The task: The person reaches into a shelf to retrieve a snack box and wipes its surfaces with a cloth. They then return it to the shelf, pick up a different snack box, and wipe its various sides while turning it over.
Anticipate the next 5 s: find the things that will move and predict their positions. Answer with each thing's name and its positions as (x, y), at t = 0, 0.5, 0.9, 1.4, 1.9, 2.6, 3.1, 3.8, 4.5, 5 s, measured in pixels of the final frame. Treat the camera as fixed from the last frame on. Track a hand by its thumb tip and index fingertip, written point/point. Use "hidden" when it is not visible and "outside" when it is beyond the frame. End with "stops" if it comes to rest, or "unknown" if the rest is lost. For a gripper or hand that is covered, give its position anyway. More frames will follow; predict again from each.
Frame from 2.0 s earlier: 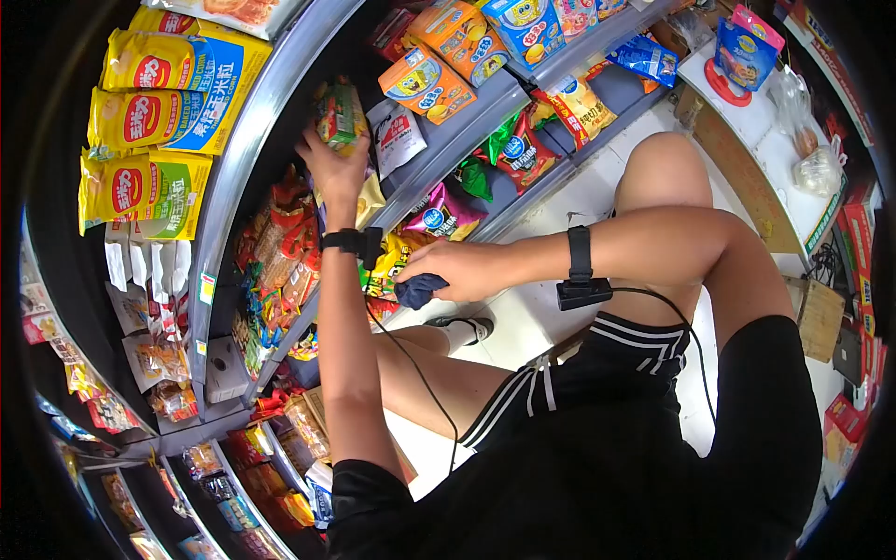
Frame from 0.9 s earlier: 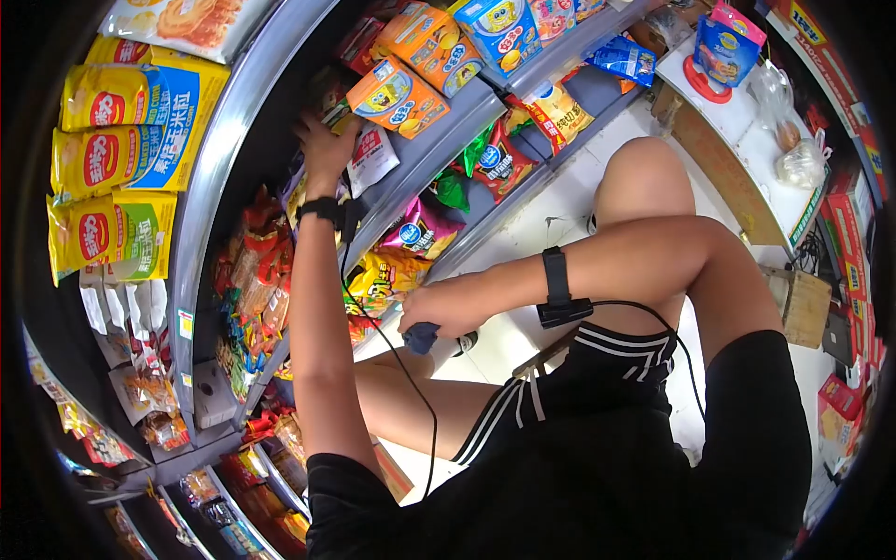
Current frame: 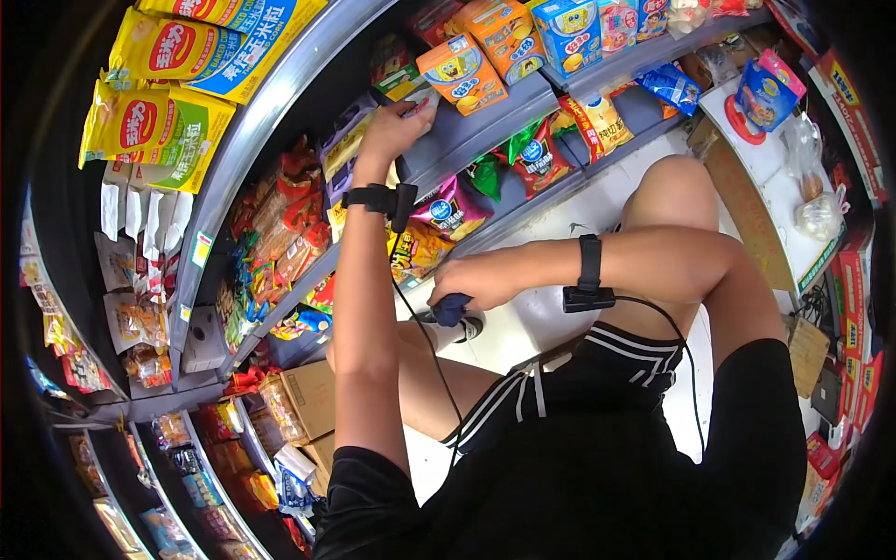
dark blue cloth: (449, 308) (453, 314) (452, 313) (458, 307) (457, 313) (461, 289) (450, 267) (449, 276) (418, 280) (417, 285)
green and yellow snack box pack: (396, 70) (396, 70) (396, 70) (391, 58) (397, 61) (331, 109) (320, 160) stops
White Rabbit candy bag: (419, 105) (334, 156) (325, 157) (342, 198) stops
left hand: (434, 110)/(417, 109) (352, 169)/(323, 160) (384, 125)/(326, 106) (415, 71)/(371, 52) (422, 64)/(390, 36) (355, 118)/(308, 104) (346, 177)/(293, 164) (233, 285)/(234, 291) (241, 286)/(233, 273) (194, 313)/(192, 313)
right hand: (468, 306)/(437, 308) (469, 312)/(439, 316) (470, 309)/(440, 314) (483, 298)/(453, 302) (477, 309)/(437, 310) (480, 279)/(452, 286) (471, 262)/(428, 262) (468, 270)/(434, 271) (436, 283)/(401, 277) (431, 291)/(398, 282)

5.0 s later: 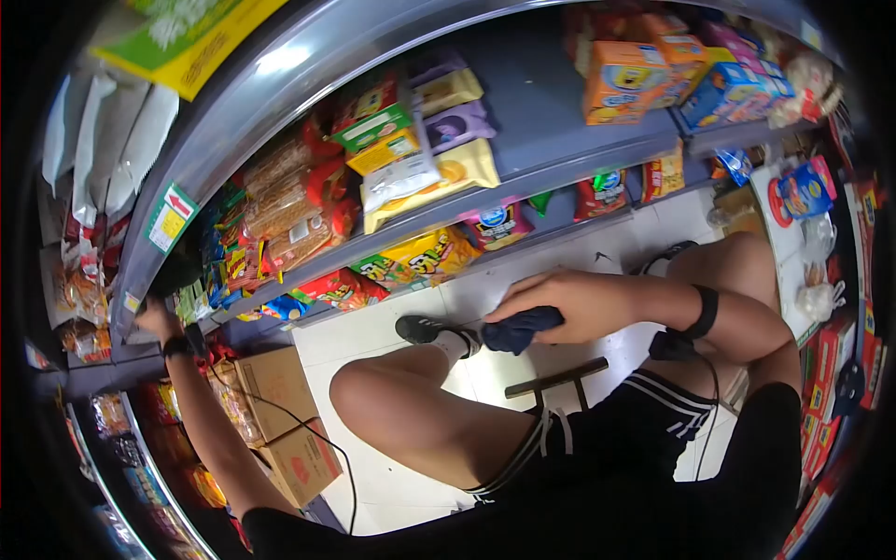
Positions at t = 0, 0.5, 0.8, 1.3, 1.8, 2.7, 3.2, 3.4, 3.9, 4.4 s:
dark blue cloth: (519, 329) (557, 386) (567, 393) (582, 397) (573, 388) stops
green cloth: hidden (400, 304) (536, 68) (505, 54) (564, 124) (560, 126) (551, 143) (562, 146) (625, 167) (674, 215)
left hand: (141, 285)/(139, 283) (337, 289)/(330, 238) (522, 52)/(508, 24) (521, 70)/(513, 40) (561, 138)/(559, 100) (558, 138)/(554, 108) (560, 120)/(537, 96) (571, 156)/(553, 128) (638, 154)/(618, 135) (668, 228)/(677, 183)
right hand: (536, 339)/(492, 321) (577, 390)/(531, 387) (587, 386)/(552, 391) (606, 383)/(576, 394) (596, 374)/(567, 383) (595, 368)/(571, 379) (590, 371)/(570, 376) (593, 362)/(575, 371) (587, 362)/(561, 373) (590, 366)/(566, 376)

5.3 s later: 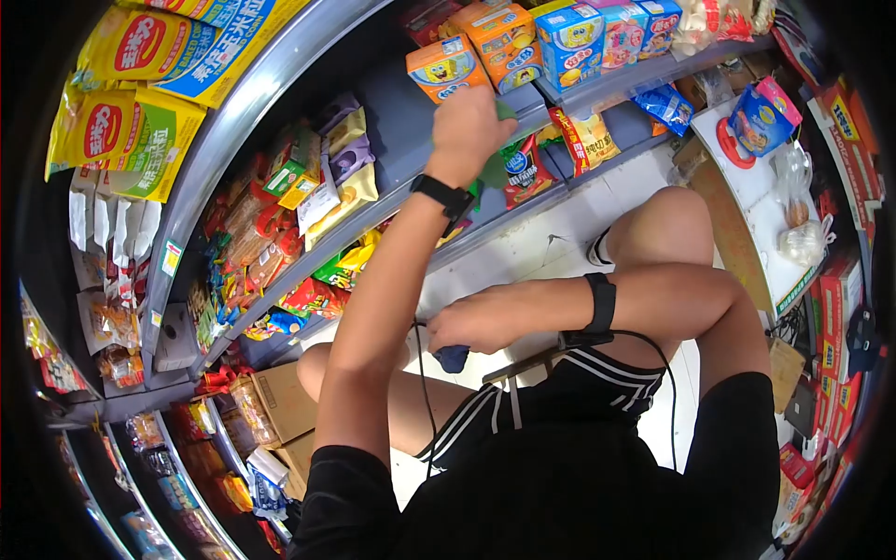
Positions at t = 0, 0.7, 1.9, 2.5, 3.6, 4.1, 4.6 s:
dark blue cloth: (451, 357) (455, 359) (454, 346) (450, 339) (439, 338) (440, 329) (441, 341)
green cloth: (497, 119) (452, 153) (451, 146) (415, 100) (413, 113) hidden hidden
left hand: (512, 121)/(487, 110) (456, 154)/(434, 115) (448, 151)/(427, 115) (409, 63)/(406, 50) (403, 117)/(411, 94) (381, 55)/(381, 43) (307, 123)/(289, 104)
right hand: (476, 341)/(442, 352) (473, 339)/(449, 350) (470, 332)/(447, 341) (461, 326)/(448, 325) (456, 330)/(440, 329) (453, 312)/(441, 316) (466, 322)/(442, 333)

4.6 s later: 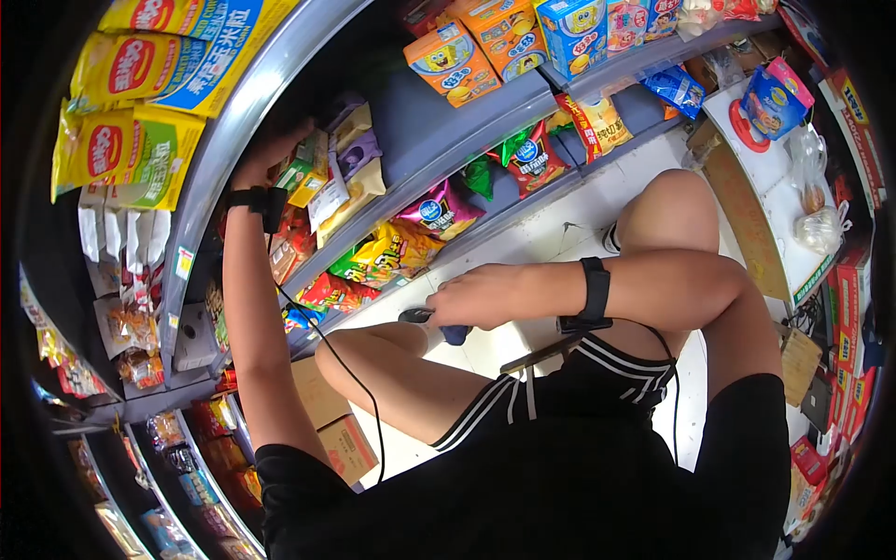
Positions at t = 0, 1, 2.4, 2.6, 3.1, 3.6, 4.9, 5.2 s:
dark blue cloth: (454, 333) (457, 325) (454, 320) (446, 324) (391, 265) (401, 204) (382, 189) (391, 226)
green and yellow snack box pack: (304, 165) (374, 91) (386, 113) stops
orange SpongeBob snack box: (452, 64) (452, 64) (435, 69) (375, 128) (372, 199) (398, 219) (398, 217) (378, 212)
left hand: (311, 122)/(293, 104) (392, 97)/(343, 51) (436, 84)/(405, 63) (356, 136)/(344, 115) (355, 214)/(392, 180) (345, 213)/(384, 183) (339, 206)/(381, 174) (322, 215)/(358, 174)
right hand: (478, 314)/(455, 326) (476, 306)/(455, 317) (472, 303)/(454, 311) (465, 310)/(444, 315) (431, 259)/(362, 254) (438, 215)/(373, 193) (413, 196)/(352, 185) (419, 227)/(361, 222)

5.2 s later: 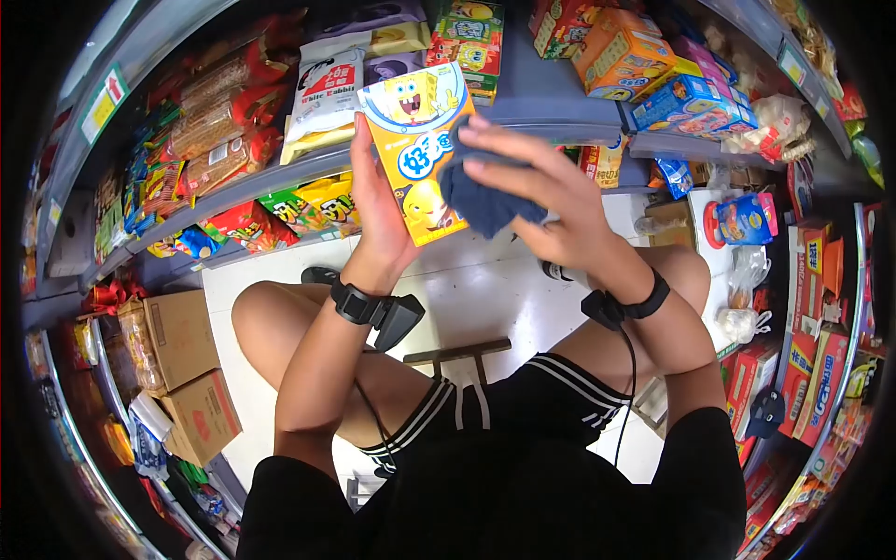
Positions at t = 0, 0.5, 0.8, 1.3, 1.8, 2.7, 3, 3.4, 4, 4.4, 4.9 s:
dark blue cloth: (487, 189) (488, 199) (529, 137) (529, 148) (426, 271) (565, 86) (539, 106) (544, 110) stops
orange SpongeBob snack box: (424, 154) (433, 156) (454, 163) (459, 172) (448, 166) (471, 193) (464, 194) (461, 203) (463, 210) stops
left hand: (348, 122)/(420, 95) (359, 117)/(444, 97) (380, 117)/(457, 105) (389, 120)/(462, 111) (384, 124)/(476, 119) (405, 132)/(496, 134) (386, 140)/(481, 135) (371, 151)/(483, 142) (375, 152)/(494, 150) (361, 161)/(490, 151) (364, 159)/(494, 153)
right hand: (503, 204)/(467, 167) (506, 213)/(467, 181) (538, 162)/(519, 103) (532, 166)/(519, 106) (457, 273)/(404, 273) (549, 98)/(551, 59) (525, 125)/(522, 76) (527, 135)/(527, 74) (521, 134)/(520, 82) stops

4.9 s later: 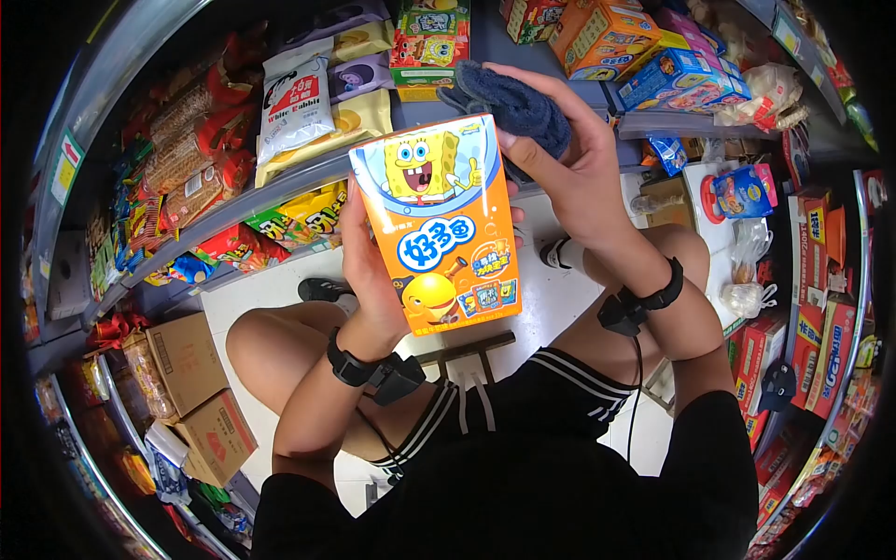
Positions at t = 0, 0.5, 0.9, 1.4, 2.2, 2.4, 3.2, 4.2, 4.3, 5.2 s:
dark blue cloth: (514, 108) (510, 112) (508, 114) (534, 100) (537, 106) (537, 105) (531, 159) (497, 176) (493, 190) (494, 158)
orange SpongeBob snack box: (438, 227) (443, 211) (443, 209) (447, 224) (445, 229) (444, 230) (404, 203) (386, 201) (382, 201) (399, 204)
left hand: (328, 180)/(468, 156) (353, 159)/(469, 150) (360, 156)/(467, 146) (344, 167)/(472, 154) (331, 179)/(462, 155) (333, 181)/(467, 160) (295, 187)/(358, 137) (270, 170)/(360, 125) (269, 172)/(357, 128) (296, 166)/(378, 133)
right hand: (499, 138)/(491, 75) (498, 135)/(489, 82) (494, 135)/(484, 89) (522, 125)/(522, 59) (526, 139)/(524, 64) (528, 139)/(528, 64) (530, 184)/(514, 110) (480, 196)/(470, 130) (478, 212)/(466, 150) (486, 191)/(473, 126)

